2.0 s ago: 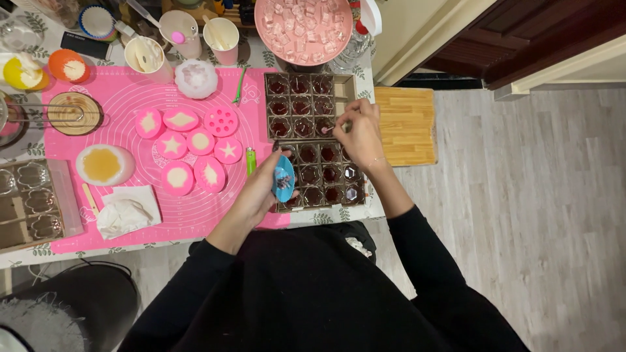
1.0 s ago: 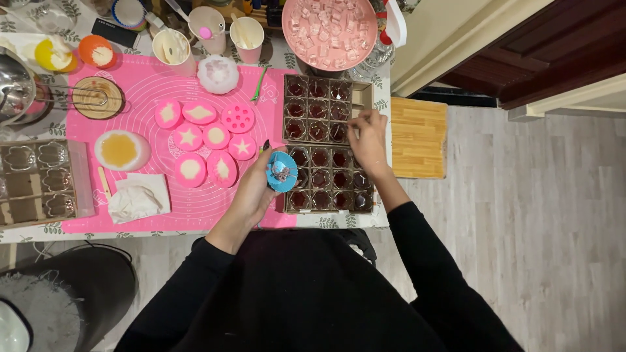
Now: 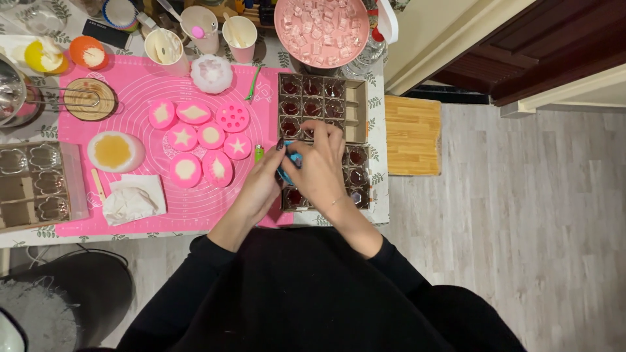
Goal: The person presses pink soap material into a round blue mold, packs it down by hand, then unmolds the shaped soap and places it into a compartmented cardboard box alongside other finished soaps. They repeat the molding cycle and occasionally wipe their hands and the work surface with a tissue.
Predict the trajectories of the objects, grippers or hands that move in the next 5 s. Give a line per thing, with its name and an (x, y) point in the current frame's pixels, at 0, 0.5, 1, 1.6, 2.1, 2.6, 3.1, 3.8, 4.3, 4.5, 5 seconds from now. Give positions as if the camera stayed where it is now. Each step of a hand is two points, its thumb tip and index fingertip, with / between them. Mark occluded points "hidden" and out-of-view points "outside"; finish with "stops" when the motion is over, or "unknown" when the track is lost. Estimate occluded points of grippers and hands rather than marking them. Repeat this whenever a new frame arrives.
blue silicone cup: (289, 163) (284, 165) (284, 163) (235, 156) (233, 158) (232, 156) (236, 156) (241, 157) (271, 161) (279, 163) (283, 156)
bunch of candle wicks: (284, 171) (286, 169) (283, 162) (235, 158) (233, 158) (233, 157) (237, 158) (242, 158) (271, 162) (278, 165) (286, 153)
candle wick with metal tab: hidden (287, 149) (294, 157) (299, 175) (300, 155) (296, 155) (295, 157) (296, 156) hidden hidden hidden
left hand: (280, 151)/(291, 145) (272, 147)/(290, 139) (269, 146)/(286, 139) (217, 143)/(234, 140) (213, 144)/(231, 141) (211, 142)/(232, 138) (216, 143)/(235, 138) (222, 144)/(242, 142) (253, 145)/(272, 136) (261, 147)/(280, 140) (270, 152)/(287, 142)
right hand: (283, 162)/(287, 149) (293, 157)/(296, 151) (307, 163)/(307, 155) (304, 177)/(306, 173) (306, 157)/(306, 151) (303, 158)/(302, 153) (301, 162)/(300, 157) (303, 164)/(302, 158) (297, 167)/(293, 151) (285, 164)/(281, 149) (277, 162)/(284, 156)

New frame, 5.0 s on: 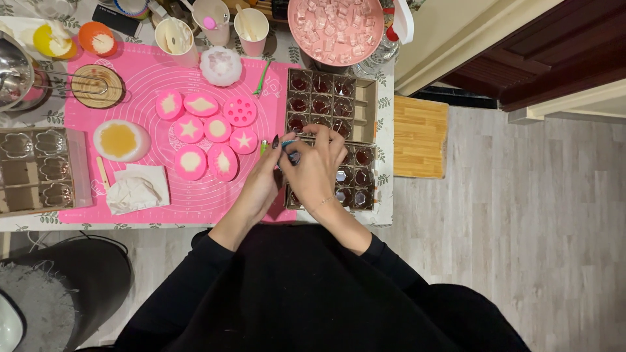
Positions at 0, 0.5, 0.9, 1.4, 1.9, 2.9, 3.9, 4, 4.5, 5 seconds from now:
blue silicone cup: (290, 151) (290, 157) (290, 160) (286, 158) (286, 152) (290, 150) (281, 152) (282, 152) (280, 157) (266, 153)
bunch of candle wicks: (293, 148) (302, 136) (291, 155) (291, 154) (293, 157) (294, 148) (279, 151) (280, 151) (280, 158) (267, 156)
candle wick with metal tab: hidden hidden hidden hidden hidden hidden hidden hidden (297, 156) (329, 144)
left hand: (277, 146)/(295, 137) (271, 141)/(290, 133) (273, 143)/(291, 134) (281, 151)/(289, 136) (289, 156)/(289, 135) (275, 140)/(286, 131) (269, 149)/(274, 125) (268, 149)/(275, 126) (271, 148)/(275, 131) (261, 145)/(259, 128)
right hand: (284, 156)/(290, 151) (314, 137)/(307, 130) (298, 155)/(293, 149) (297, 157)/(297, 149) (302, 148)/(300, 145) (303, 143)/(302, 135) (298, 157)/(299, 150) (303, 157)/(304, 152) (310, 158)/(307, 153) (338, 145)/(338, 139)

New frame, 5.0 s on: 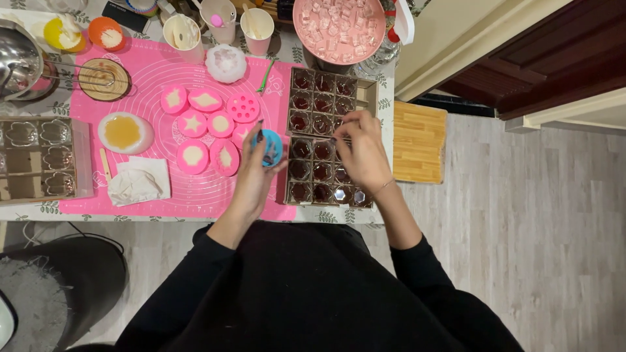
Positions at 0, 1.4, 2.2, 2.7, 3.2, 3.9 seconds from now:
blue silicone cup: (268, 149) (272, 155) (269, 156) (269, 155) (279, 156) (289, 160)
bunch of candle wicks: (269, 152) (270, 162) (267, 160) (267, 160) (279, 160) (286, 161)
candle wick with metal tab: (331, 140) (332, 149) (321, 149) (321, 150) (320, 151) hidden
left hand: (264, 139)/(262, 124) (262, 143)/(267, 132) (257, 145)/(267, 139) (257, 144)/(268, 144) (266, 143)/(283, 140) (274, 144)/(292, 136)
right hand: (339, 141)/(339, 135) (341, 148)/(340, 147) (327, 147)/(328, 145) (326, 151)/(325, 145) (339, 133)/(338, 125) (296, 161)/(299, 156)

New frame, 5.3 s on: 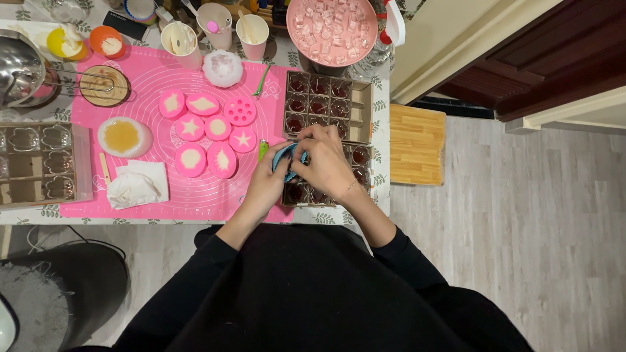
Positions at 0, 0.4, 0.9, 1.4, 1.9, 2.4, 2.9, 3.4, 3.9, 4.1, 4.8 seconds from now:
blue silicone cup: (287, 161) (287, 162) (290, 157) (286, 154) (288, 157) (272, 152) (273, 152) (278, 153) (282, 158) (281, 156) (298, 165)
bunch of candle wicks: hidden (286, 162) (290, 159) (283, 157) (278, 156) (272, 155) (272, 149) (277, 151) (281, 156) (279, 155) (295, 166)
candle wick with metal tab: hidden hidden hidden hidden hidden (273, 141) (322, 111) (349, 138) (346, 137) (354, 136) (354, 143)
left hand: (287, 158)/(293, 144) (275, 149)/(289, 148) (275, 147)/(288, 142) (272, 143)/(286, 139) (277, 146)/(279, 143) (255, 137)/(278, 138) (257, 135)/(281, 137) (263, 136)/(285, 141) (270, 140)/(287, 144) (268, 140)/(286, 145) (291, 148)/(299, 150)
right hand: (297, 165)/(301, 160) (300, 154)/(291, 149) (303, 165)/(300, 156) (288, 166)/(290, 155) (293, 158)/(293, 147) (283, 153)/(281, 150) (328, 122)/(324, 116) (356, 141)/(347, 131) (350, 138)/(347, 134) (357, 135)/(356, 134) (356, 145)/(353, 141)

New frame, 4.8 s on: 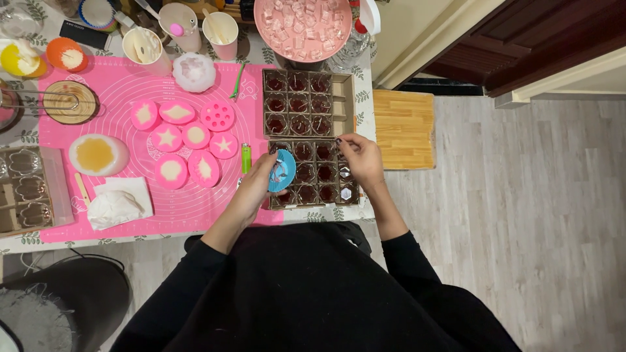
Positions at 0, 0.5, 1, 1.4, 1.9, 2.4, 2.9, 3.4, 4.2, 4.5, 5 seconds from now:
blue silicone cup: (282, 171) (301, 181) (287, 174) (276, 173) (273, 172) (270, 172) (270, 172) (281, 165) (280, 165) (267, 169) (234, 177)
bunch of candle wicks: (279, 172) (299, 181) (283, 178) (274, 177) (271, 176) (270, 175) (268, 175) (279, 166) (277, 165) (259, 168) (234, 174)
candle wick with metal tab: (338, 142) (311, 149) (328, 139) (333, 145) (324, 148) (326, 149) (325, 147) hidden hidden hidden hidden
left hand: (272, 155)/(282, 154) (301, 164)/(309, 150) (284, 159)/(290, 148) (271, 158)/(278, 151) (267, 156)/(277, 158) (264, 157)/(276, 161) (262, 155)/(277, 160) (266, 152)/(283, 144) (264, 155)/(281, 145) (250, 160)/(264, 160) (217, 166)/(232, 171)
right hand: (340, 143)/(337, 139) (316, 147)/(314, 144) (330, 142)/(329, 136) (341, 148)/(338, 143) (333, 151)/(329, 139) (333, 150)/(330, 142) (343, 136)/(343, 129) (303, 173)/(297, 157) (288, 168)/(285, 158) (267, 173)/(265, 161) (246, 177)/(247, 172)

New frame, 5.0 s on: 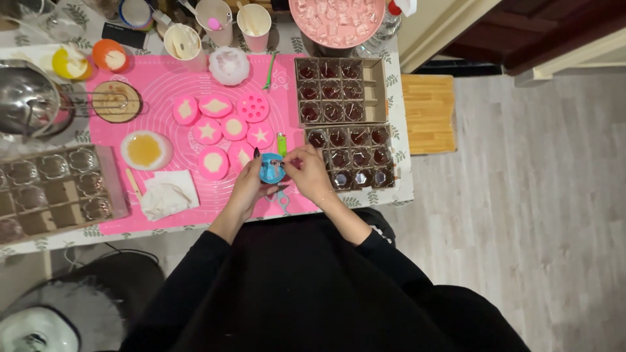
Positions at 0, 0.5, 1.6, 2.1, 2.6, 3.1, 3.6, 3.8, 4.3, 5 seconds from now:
blue silicone cup: (272, 168) (268, 184) (243, 199) stops
bunch of candle wicks: (275, 164) (279, 169) (240, 189) (239, 185) (235, 183) (240, 185) (242, 179) (250, 176) (265, 173) (280, 171)
candle wick with metal tab: hidden hidden hidden hidden hidden hidden hidden (252, 170) (269, 165) (385, 141)
left hand: (258, 157)/(271, 162) (258, 174)/(265, 173) (227, 180)/(237, 183) (225, 179)/(236, 180) (220, 178)/(235, 178) (230, 179)/(241, 179) (235, 174)/(247, 174) (241, 170)/(253, 171) (258, 168)/(268, 168) (275, 158)/(284, 158)
right hand: (287, 167)/(287, 162) (287, 173)/(286, 171) (246, 184)/(243, 182) (247, 181)/(243, 182) (247, 179)/(243, 178) (246, 181)/(246, 180) (247, 182)/(248, 171) (256, 173)/(258, 165) (274, 164)/(283, 148) (390, 140)/(392, 136)

